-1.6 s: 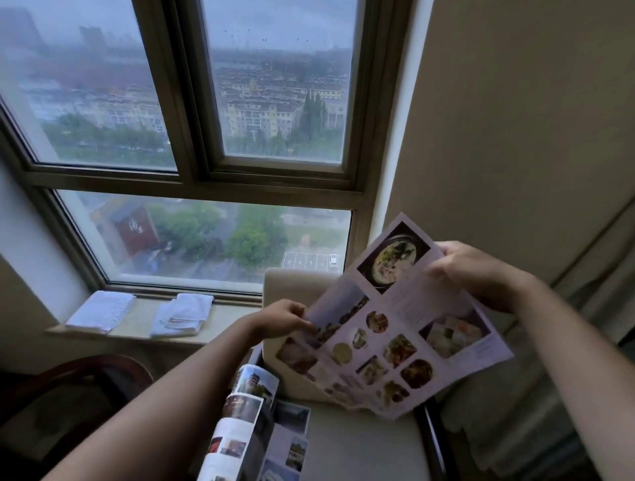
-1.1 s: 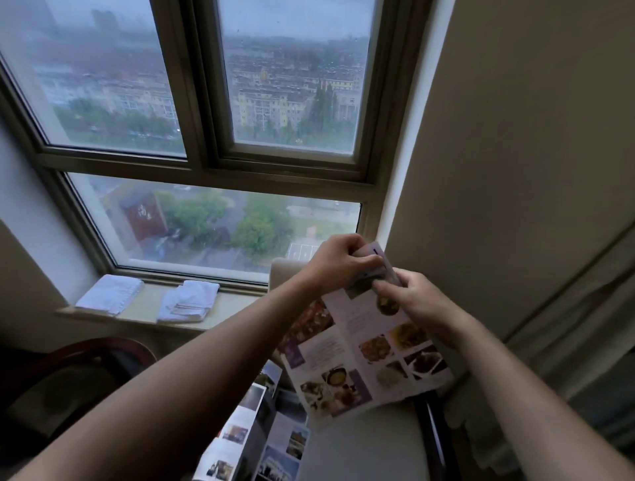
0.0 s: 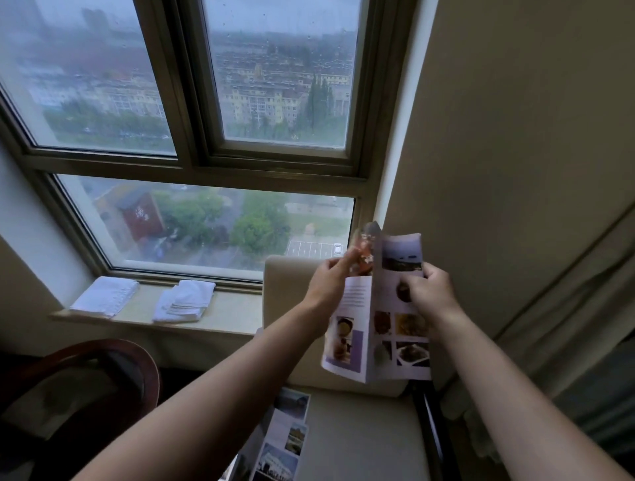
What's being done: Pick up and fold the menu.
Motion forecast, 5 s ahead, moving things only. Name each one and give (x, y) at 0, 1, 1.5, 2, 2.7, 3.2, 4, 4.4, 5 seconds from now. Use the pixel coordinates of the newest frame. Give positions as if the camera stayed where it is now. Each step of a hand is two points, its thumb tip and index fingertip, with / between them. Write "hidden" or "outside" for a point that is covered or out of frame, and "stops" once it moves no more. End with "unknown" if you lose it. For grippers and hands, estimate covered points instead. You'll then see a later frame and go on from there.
food menu leaflet: (378, 309) (358, 322) (369, 331) (397, 437) outside outside (367, 479) stops
white brochure with dark interior photos: (278, 448) (278, 448) (278, 448) (278, 448) (278, 448) (278, 448) (234, 421) (235, 421) (280, 306)
left hand: (358, 248)/(360, 267) (346, 283)/(341, 290) (352, 291)/(348, 300) (377, 406)/(380, 403) outside outside/(352, 478) (217, 427)/(204, 430) (214, 416)/(206, 419) (237, 335)/(251, 344)
right hand: (399, 277)/(397, 279) (384, 298)/(367, 290) (382, 311)/(407, 277) (405, 439)/(427, 418) outside outside (218, 429)/(237, 431) (254, 425)/(250, 428) (331, 281)/(316, 282)

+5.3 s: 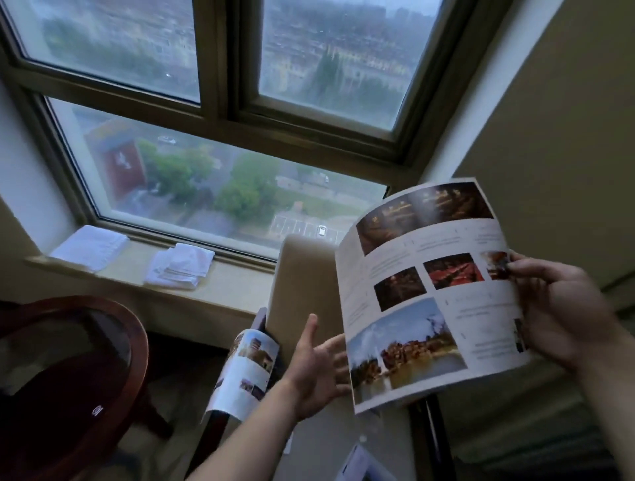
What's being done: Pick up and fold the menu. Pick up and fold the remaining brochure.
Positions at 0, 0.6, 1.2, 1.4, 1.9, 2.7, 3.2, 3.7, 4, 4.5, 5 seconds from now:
white brochure with dark interior photos: (427, 293) (373, 328) (344, 323) (377, 331) (374, 331) (398, 315) (395, 311) (398, 340) (391, 345) (387, 382) outside
left hand: (319, 314)/(360, 335) (330, 301)/(348, 305) (344, 282)/(350, 305) (391, 304)/(402, 317) (308, 296)/(316, 299) (407, 340)/(397, 298) (410, 347)/(370, 293) (379, 310)/(373, 335) (375, 293)/(370, 323) (368, 328)/(366, 358) outside
right hand: (510, 268)/(471, 254) (426, 325)/(424, 323) (377, 302)/(387, 294) (376, 290)/(366, 301) (425, 305)/(412, 304) (402, 301)/(375, 304) (396, 300)/(375, 304) (417, 305)/(407, 317) (424, 306)/(409, 320) (421, 363)/(414, 383) outside

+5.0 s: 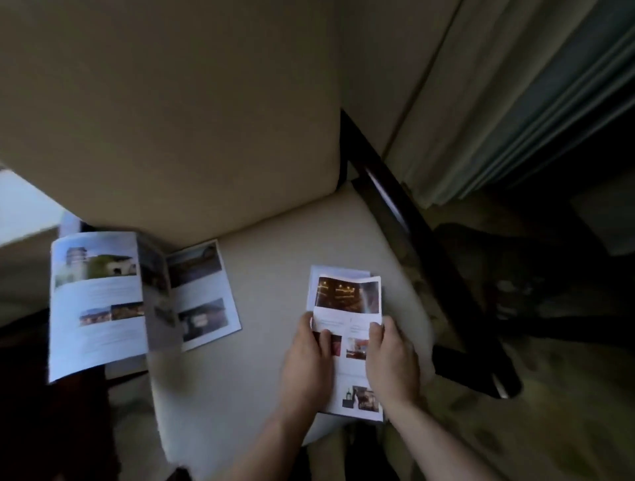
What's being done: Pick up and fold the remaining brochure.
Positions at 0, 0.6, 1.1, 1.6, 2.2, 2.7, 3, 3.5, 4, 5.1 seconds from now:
white brochure with dark interior photos: (347, 345) (331, 316) (339, 321) (329, 325) (334, 293) stops
brochure with horse statue cover: (134, 300) (134, 300) (134, 300) (134, 300) (134, 274) (135, 271) outside (159, 75) outside outside
left hand: (324, 328)/(322, 318) (336, 341)/(332, 307) (339, 312)/(328, 278) (303, 310)/(287, 267) (87, 337)/(57, 314) outside outside unknown
right hand: (377, 322)/(374, 327) (342, 321)/(355, 291) (347, 325)/(361, 293) (332, 319)/(339, 280) (26, 324)/(103, 302) outside unknown

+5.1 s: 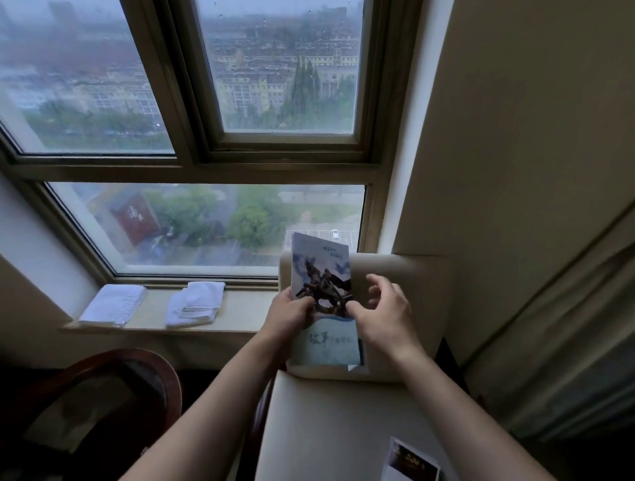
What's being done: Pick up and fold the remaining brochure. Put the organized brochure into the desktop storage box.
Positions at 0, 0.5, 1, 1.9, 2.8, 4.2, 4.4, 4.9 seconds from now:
white brochure with dark interior photos: (412, 463) (412, 463) (412, 463) (412, 463) (412, 463) outside outside (475, 425)
brochure with horse statue cover: (323, 300) (362, 305) (375, 321) (397, 459) outside outside outside (416, 439)
left hand: (313, 304)/(321, 296) (289, 289)/(299, 295) (299, 305)/(343, 310) (386, 429)/(387, 410) outside/(386, 463) outside/(391, 480) outside (408, 413)/(412, 370)
right hand: (347, 301)/(363, 276) (378, 285)/(366, 287) (409, 298)/(402, 303) (418, 451)/(453, 434) outside outside outside (436, 439)/(485, 419)

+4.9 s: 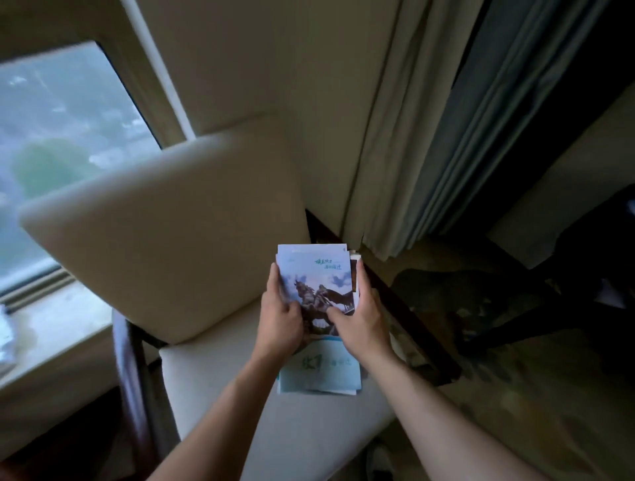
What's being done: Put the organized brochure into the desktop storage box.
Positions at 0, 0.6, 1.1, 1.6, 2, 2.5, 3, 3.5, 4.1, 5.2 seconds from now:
brochure with horse statue cover: (317, 317) outside outside outside outside outside outside outside outside outside
left hand: (291, 303)/(276, 259) outside outside outside outside outside outside outside outside outside
right hand: (328, 308)/(360, 260) outside outside outside outside outside outside outside outside outside

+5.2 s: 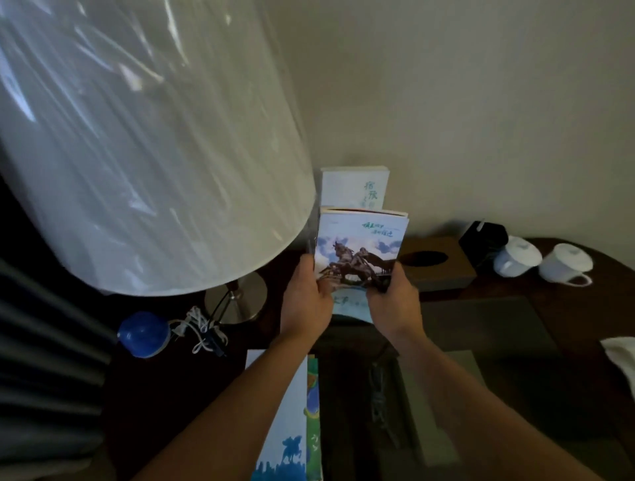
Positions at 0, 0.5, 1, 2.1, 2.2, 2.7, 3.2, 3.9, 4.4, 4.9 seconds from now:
brochure with horse statue cover: (357, 263) (349, 199) (337, 229) (359, 221) stops
white brochure with blue skyline: (283, 422) (283, 422) (283, 422) (278, 424) (283, 421) (286, 424) (284, 408) (336, 289) (344, 234) (332, 245)
left hand: (324, 277)/(323, 262) (333, 205)/(330, 195) (325, 233)/(318, 224) (263, 382)/(244, 362) (268, 395)/(241, 370) (256, 407)/(243, 398) (254, 400)/(249, 383) (315, 282)/(310, 266) (330, 224)/(328, 208) (321, 240)/(317, 222)
right hand: (370, 284)/(376, 260) (379, 210)/(378, 194) (361, 234)/(364, 226) (293, 385)/(306, 355) (292, 391)/(309, 355) (295, 405)/(314, 365) (291, 394)/(318, 363) (353, 282)/(372, 264) (364, 227)/(383, 213) (365, 236)/(376, 223)

